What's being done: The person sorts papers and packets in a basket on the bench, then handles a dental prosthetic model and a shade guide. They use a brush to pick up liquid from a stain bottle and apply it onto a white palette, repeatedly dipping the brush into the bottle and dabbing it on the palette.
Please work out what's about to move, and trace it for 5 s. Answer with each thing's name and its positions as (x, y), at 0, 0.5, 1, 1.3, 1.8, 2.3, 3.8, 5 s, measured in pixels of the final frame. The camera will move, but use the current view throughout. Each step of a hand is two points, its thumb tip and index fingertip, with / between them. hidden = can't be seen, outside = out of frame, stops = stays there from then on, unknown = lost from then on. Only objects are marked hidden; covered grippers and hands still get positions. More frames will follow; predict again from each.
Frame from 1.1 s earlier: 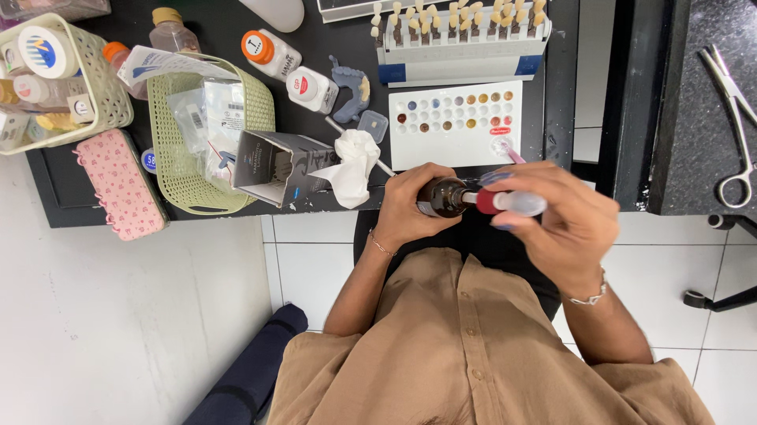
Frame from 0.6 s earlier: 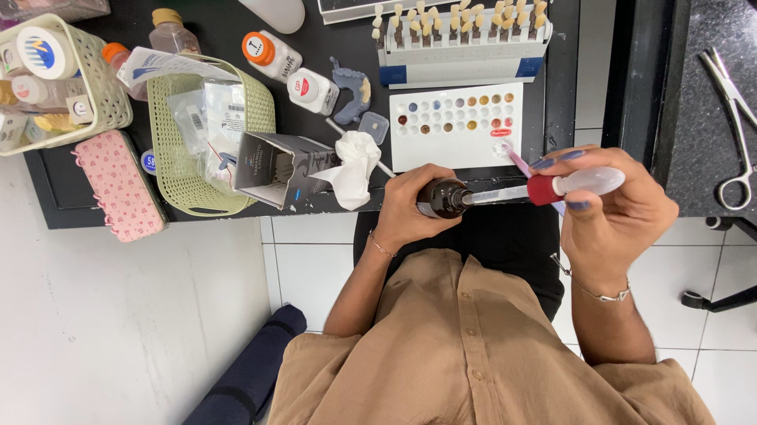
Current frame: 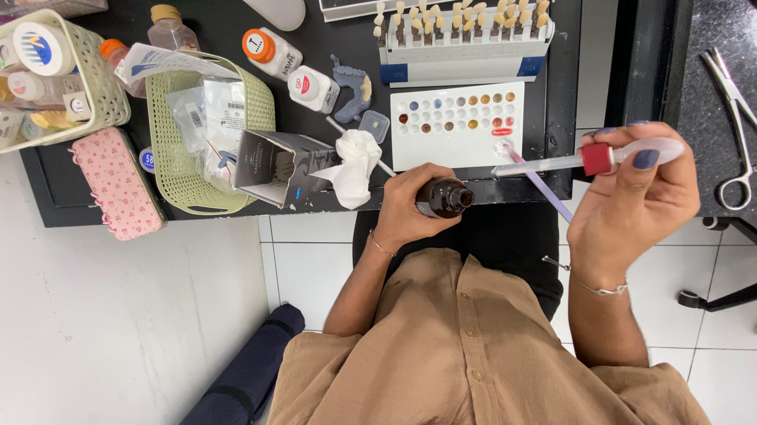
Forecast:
clear dropper with red cap: (597, 158) (559, 141) (554, 141) (552, 141) (548, 143) (546, 143) (469, 200) (466, 200)
purple-handled brush: (538, 183) (538, 183) (538, 183) (538, 183) (538, 183) (538, 183) (538, 183) (531, 167)
right hand: (639, 154)/(624, 138) (570, 129)/(578, 125) (560, 131)/(571, 125) (557, 129)/(571, 125) (553, 126)/(563, 124) (552, 131)/(562, 127) (467, 214)/(476, 188) (545, 188)/(540, 166)

